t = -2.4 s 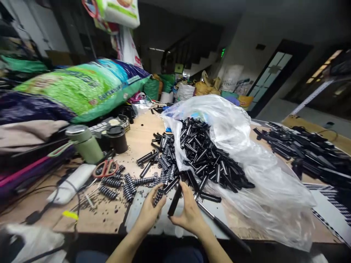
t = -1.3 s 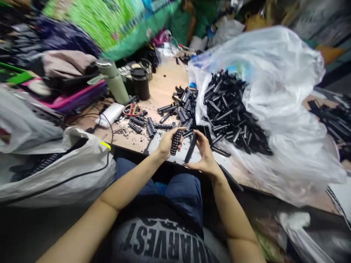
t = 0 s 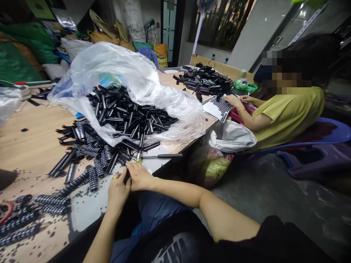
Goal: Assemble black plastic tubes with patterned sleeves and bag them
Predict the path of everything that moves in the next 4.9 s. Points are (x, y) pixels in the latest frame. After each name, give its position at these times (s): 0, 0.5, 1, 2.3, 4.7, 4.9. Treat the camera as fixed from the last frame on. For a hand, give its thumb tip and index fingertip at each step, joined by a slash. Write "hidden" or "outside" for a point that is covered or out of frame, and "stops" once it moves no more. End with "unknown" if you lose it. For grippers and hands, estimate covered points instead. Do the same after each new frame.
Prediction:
small hammer with yellow-green head: (159, 156) (147, 160) (135, 167) (140, 164) (137, 166) (137, 166)
left hand: (129, 177)/(126, 169) (120, 184)/(125, 173) (133, 180)/(125, 170) outside (77, 146)/(75, 145) (71, 158)/(70, 154)
right hand: (126, 188)/(124, 165) (151, 160)/(154, 161) (142, 170)/(147, 173) (143, 161)/(149, 158) unknown

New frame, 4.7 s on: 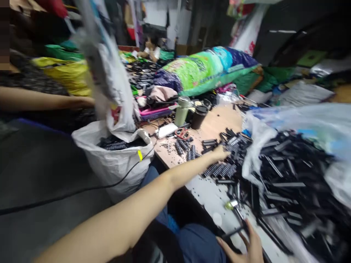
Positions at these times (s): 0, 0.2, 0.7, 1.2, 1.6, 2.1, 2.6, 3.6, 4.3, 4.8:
small hammer with yellow-green head: (244, 223) (244, 223) (244, 223) (244, 223) (244, 223) (244, 223) (244, 223) (266, 245) (220, 220) (255, 232)
black plastic tube: hidden (228, 232) (227, 232) (230, 222) (214, 194) (215, 199) (220, 207) (220, 204) hidden hidden
black-and-white patterned sleeve: hidden (220, 159) (216, 187) (214, 186) (212, 185) (212, 198) (217, 205) (220, 204) hidden hidden
left hand: (231, 154)/(228, 151) (227, 160)/(226, 155) (225, 186)/(225, 176) (222, 178)/(224, 179) (219, 176)/(225, 177) (225, 187)/(229, 186) (233, 197)/(233, 193) (212, 201)/(223, 204) (220, 235)/(226, 206) (178, 156)/(182, 151)

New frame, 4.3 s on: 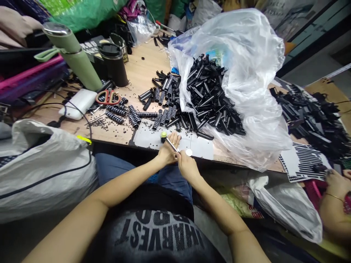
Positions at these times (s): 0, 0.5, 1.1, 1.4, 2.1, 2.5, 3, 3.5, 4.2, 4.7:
small hammer with yellow-green head: (174, 148) (196, 139) (199, 145) (201, 144) (203, 146) (203, 146) (203, 146) (203, 146) (203, 146) (187, 146)
black plastic tube: hidden hidden hidden (148, 102) (174, 136) (184, 149) (181, 140) (175, 140) (172, 137) (171, 137)
black-and-white patterned sleeve: hidden hidden hidden hidden hidden (166, 85) (166, 128) (172, 140) (172, 137) (171, 137)
left hand: (181, 155)/(179, 136) (106, 125)/(111, 116) (147, 96)/(144, 95) (151, 95)/(149, 98) (166, 105)/(165, 104) (166, 96)/(165, 92) (173, 114)/(177, 113) (180, 124)/(181, 128) (169, 140)/(175, 135) (167, 142)/(175, 137)
right hand: (180, 153)/(181, 157) (199, 145)/(198, 150) (197, 145)/(200, 142) (197, 141)/(198, 138) (173, 149)/(179, 124) (179, 162)/(188, 135) (174, 153)/(187, 124) (169, 153)/(181, 123) (178, 145)/(185, 132) (190, 149)/(189, 154)

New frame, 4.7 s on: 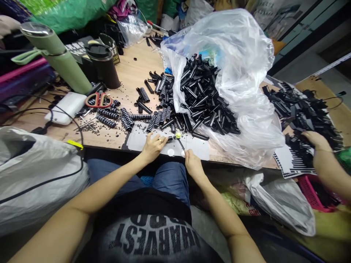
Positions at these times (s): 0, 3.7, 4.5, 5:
small hammer with yellow-green head: (183, 148) (202, 146) stops
black plastic tube: hidden hidden (160, 136) (180, 145)
left hand: (163, 144)/(171, 139) (119, 118)/(124, 134) (160, 124)/(159, 127) (160, 90)/(157, 90)

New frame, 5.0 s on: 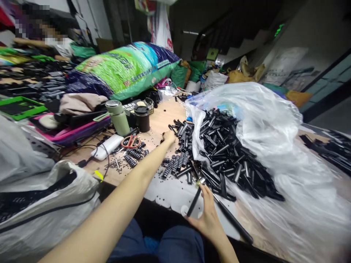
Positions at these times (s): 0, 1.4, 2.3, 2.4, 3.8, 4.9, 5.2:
small hammer with yellow-green head: (225, 210) (225, 210) (219, 201) (220, 205) (199, 205) (221, 216) (221, 216)
black plastic tube: (194, 202) (179, 196) (186, 191) (187, 194) (185, 189) hidden hidden
black-and-white patterned sleeve: hidden (177, 197) (186, 191) (187, 194) (185, 189) hidden hidden
black plastic tube: (160, 147) (160, 147) (160, 147) (160, 147) (160, 147) (178, 178) (185, 206)
left hand: (177, 136)/(174, 135) (185, 176)/(187, 184) (181, 194)/(188, 188) (180, 193)/(188, 188) (180, 192)/(186, 186) (179, 178)/(180, 177) (177, 209)/(184, 206)
right hand: (190, 210)/(201, 184) (174, 208)/(184, 177) (218, 202)/(222, 203) (218, 204)/(221, 207) (202, 216)/(203, 218) (201, 200)/(193, 185) (191, 213)/(177, 192)

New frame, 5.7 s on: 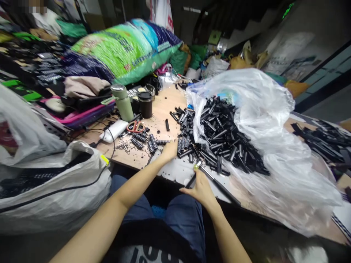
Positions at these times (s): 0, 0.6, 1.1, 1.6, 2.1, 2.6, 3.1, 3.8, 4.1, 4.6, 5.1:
small hammer with yellow-green head: (219, 186) (219, 186) (219, 186) (219, 186) (219, 186) (214, 178) (205, 189) (198, 177) (205, 179) (209, 180) hidden
black plastic tube: (190, 181) (191, 179) (187, 170) (187, 170) (190, 169) (188, 172) (186, 172) (182, 163) hidden hidden hidden
black-and-white patterned sleeve: (180, 145) (178, 151) (183, 168) (185, 170) (190, 169) (188, 172) (186, 172) (182, 163) hidden hidden hidden
left hand: (174, 148)/(176, 139) (181, 143)/(184, 146) (188, 153)/(191, 158) (192, 155)/(195, 161) (194, 171)/(195, 160) (183, 172)/(191, 169) (183, 174)/(189, 169) (179, 164)/(185, 159) (77, 142)/(71, 142) (161, 137)/(154, 136) (156, 131)/(157, 128)
right hand: (182, 188)/(193, 168) (185, 183)/(197, 163) (179, 181)/(191, 154) (181, 179)/(192, 155) (184, 176)/(192, 160) (213, 180)/(218, 182) (208, 195)/(207, 202) (204, 183)/(202, 191) (208, 182)/(209, 188) (209, 176)/(210, 172) (168, 128)/(166, 127)

